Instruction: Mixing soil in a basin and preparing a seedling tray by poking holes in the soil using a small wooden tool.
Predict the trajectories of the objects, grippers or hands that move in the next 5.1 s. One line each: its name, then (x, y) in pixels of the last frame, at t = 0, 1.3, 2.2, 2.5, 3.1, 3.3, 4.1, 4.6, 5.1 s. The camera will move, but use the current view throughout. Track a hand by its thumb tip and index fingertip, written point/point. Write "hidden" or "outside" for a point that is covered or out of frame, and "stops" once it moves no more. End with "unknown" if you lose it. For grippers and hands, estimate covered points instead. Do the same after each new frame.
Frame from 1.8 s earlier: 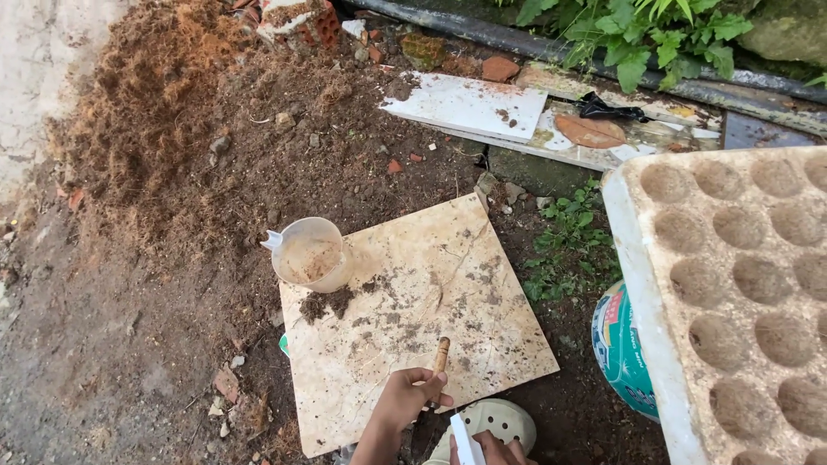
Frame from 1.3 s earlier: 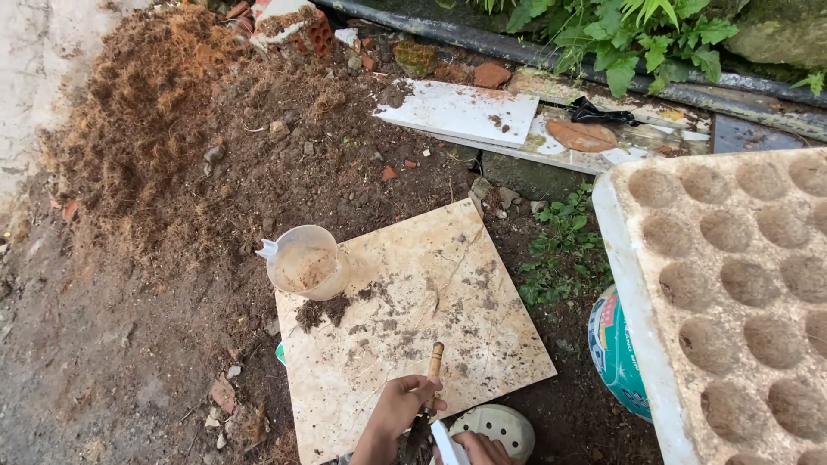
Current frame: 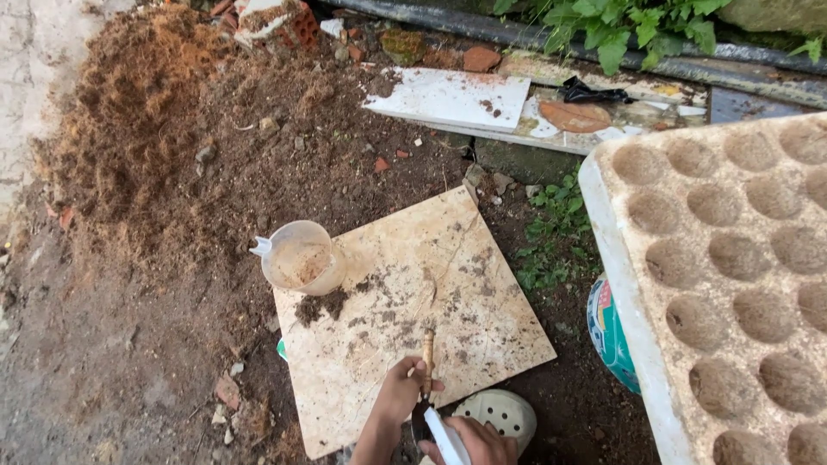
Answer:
left hand: (418, 364)/(432, 366) (443, 364)/(443, 364) (434, 354)/(447, 351) (435, 356)/(446, 359) (427, 343)/(442, 355) (439, 351)/(448, 347) (423, 336)/(441, 372) (445, 365)/(455, 375) (451, 377)/(457, 389)
right hand: (427, 450)/(441, 429) (427, 439)/(443, 421) (436, 437)/(458, 429) (422, 441)/(442, 427) (439, 438)/(452, 439) (415, 448)/(439, 440) (420, 447)/(442, 428) (435, 437)/(455, 425) (436, 440)/(456, 442)

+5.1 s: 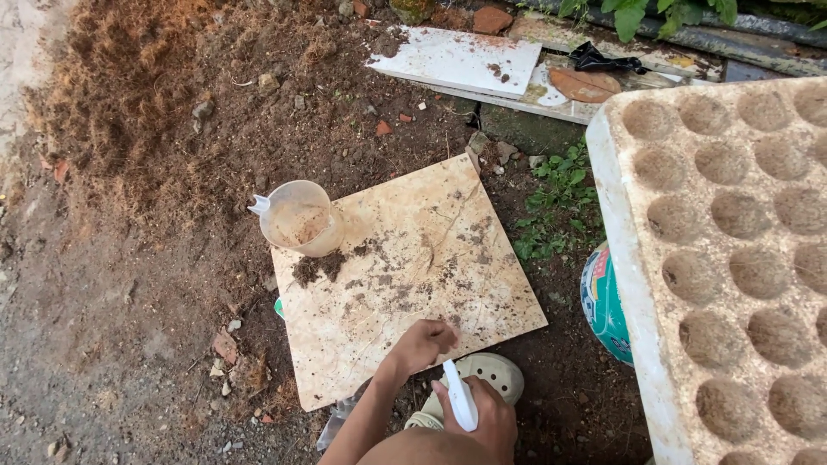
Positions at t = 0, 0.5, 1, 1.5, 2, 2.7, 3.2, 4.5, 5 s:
small trowel with wooden handle: (435, 347) (441, 349) (434, 363) (438, 353) (441, 350) (436, 354) (442, 357) (454, 354) (453, 352)
spray bottle with white trigger head: (461, 402) (459, 402) (454, 401) (458, 399) (452, 407) (451, 406) (456, 407) (467, 402) (481, 402)
left hand: (451, 336)/(457, 348) (455, 322)/(452, 357) (451, 334)/(465, 344) (454, 327)/(465, 335) (455, 319)/(459, 341) (453, 336)/(459, 349) (465, 330)/(471, 347) (460, 346)/(466, 349) (450, 353)/(462, 346)
right hand: (436, 393)/(454, 395) (430, 397)/(453, 391) (426, 396)/(450, 391) (438, 392)/(450, 402) (437, 403)/(447, 403) (430, 398)/(447, 392) (440, 399)/(451, 409) (444, 388)/(460, 396) (462, 388)/(470, 398)

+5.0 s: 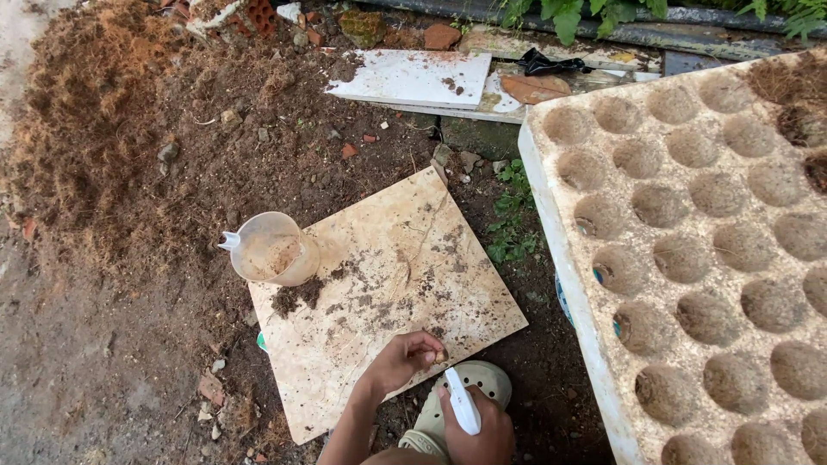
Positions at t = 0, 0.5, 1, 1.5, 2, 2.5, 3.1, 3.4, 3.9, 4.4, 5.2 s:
small trowel with wooden handle: (434, 360) (435, 360) (436, 361) (437, 362) (430, 366) (422, 367) (422, 365) (422, 365) (425, 350) (443, 355) (451, 361)
spray bottle with white trigger head: (464, 407) (462, 404) (465, 402) (458, 404) (445, 412) (439, 418) (442, 414) (445, 414) (454, 412) (460, 411) (481, 409)
left hand: (431, 362)/(442, 354) (431, 362)/(440, 353) (432, 364)/(445, 356) (444, 346)/(444, 366) (445, 355)/(452, 359) (446, 346)/(442, 362) (443, 341)/(442, 362) (446, 336)/(460, 340) (448, 324)/(463, 332) (464, 330)/(474, 342) (465, 337)/(474, 354)
right hand: (444, 395)/(453, 404) (439, 396)/(454, 404) (439, 396)/(454, 399) (429, 401)/(446, 400) (415, 412)/(439, 401) (419, 411)/(433, 417) (424, 411)/(437, 415) (437, 412)/(440, 417) (439, 405)/(448, 410) (439, 404)/(454, 401) (458, 412)/(467, 396)

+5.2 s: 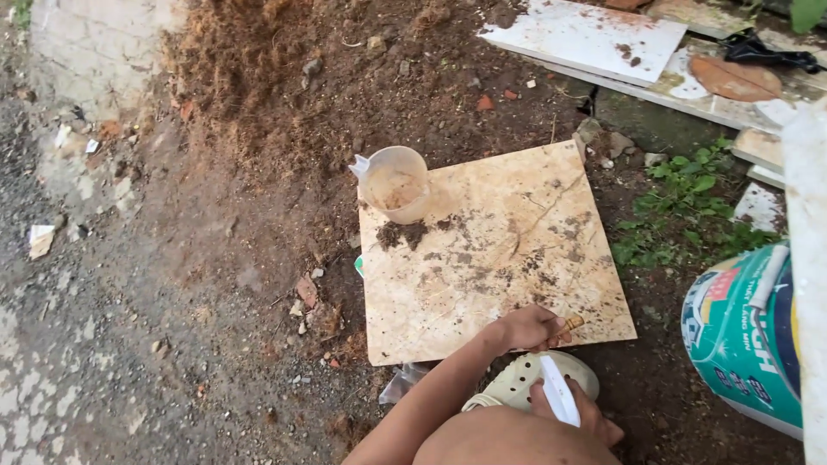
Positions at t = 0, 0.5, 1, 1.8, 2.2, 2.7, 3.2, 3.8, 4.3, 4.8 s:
small trowel with wooden handle: (539, 341) (541, 334) (535, 333) (523, 311) (526, 304) (525, 301) (526, 300) (522, 297) (526, 314) (539, 325)
spray bottle with white trigger head: (561, 398) hidden hidden (536, 394) (532, 390) (539, 390) (539, 389) (543, 389) (535, 389) (538, 395)
left hand: (563, 323)/(566, 342) (573, 319)/(554, 342) (547, 334)/(559, 327) (534, 284)/(541, 281) (526, 283)/(530, 272) (521, 291)/(523, 278) (520, 291)/(523, 279) (518, 291)/(521, 277) (506, 286)/(495, 293) (508, 302)/(514, 301)

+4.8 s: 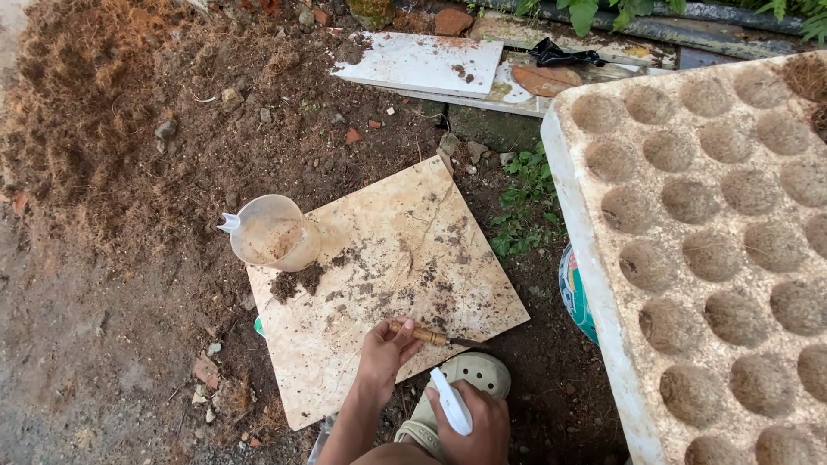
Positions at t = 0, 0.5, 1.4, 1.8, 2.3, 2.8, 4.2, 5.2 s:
small trowel with wooden handle: (439, 338) (435, 320) (428, 312) (419, 307) (411, 282) (398, 279) (362, 336) (362, 336)
spray bottle with white trigger head: (452, 406) (455, 409) (450, 408) (450, 402) (440, 409) (454, 399) (426, 372) (421, 401)
left hand: (407, 325)/(413, 322) (417, 338)/(432, 340) (423, 330)/(437, 326) (421, 321)/(433, 311) (405, 290)/(423, 283) (398, 293)/(417, 282) (425, 408)/(420, 335) (458, 414)/(422, 391)
right hand: (431, 396)/(446, 398) (438, 396)/(448, 399) (439, 400)/(445, 404) (435, 392)/(443, 393) (422, 400)/(432, 394) (432, 387)/(445, 378) (404, 391)/(429, 335) (505, 299)/(451, 285)

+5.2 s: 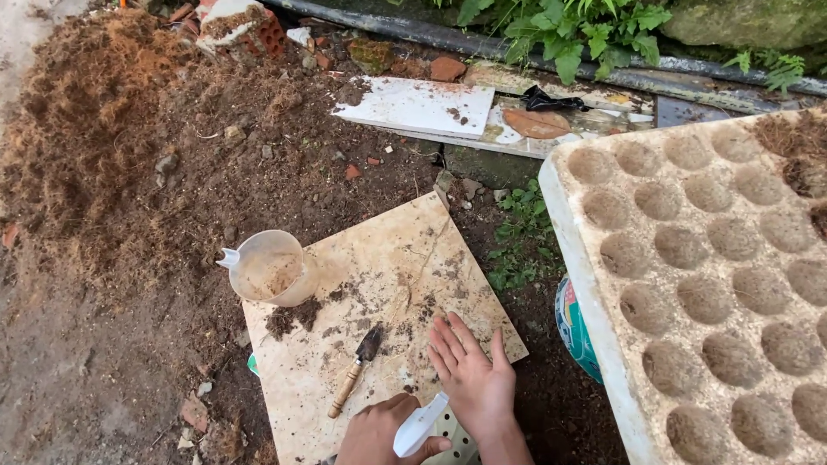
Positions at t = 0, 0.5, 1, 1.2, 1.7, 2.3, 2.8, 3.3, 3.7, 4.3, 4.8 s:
spray bottle with white trigger head: (417, 431) (415, 435) (405, 428) (402, 420) (395, 421) (403, 410) (411, 414) (368, 395) (374, 379) (447, 350) (475, 352)
left hand: (454, 445)/(418, 421) (451, 447)/(412, 423) (442, 436)/(405, 417) (439, 425)/(402, 413) (430, 422)/(393, 409) (435, 408)/(399, 401) (447, 413)/(405, 403) (406, 388)/(374, 383) (417, 360)/(387, 357) (485, 365)/(453, 321) (353, 305)/(415, 288)
right hand: (500, 329)/(448, 315) (512, 329)/(451, 308) (512, 333)/(448, 312) (510, 334)/(444, 315) (515, 337)/(447, 316) (503, 337)/(430, 327) (495, 334)/(432, 325) (524, 346)/(542, 321) (475, 351)/(483, 305) (446, 366)/(456, 314) (470, 351)/(471, 313)

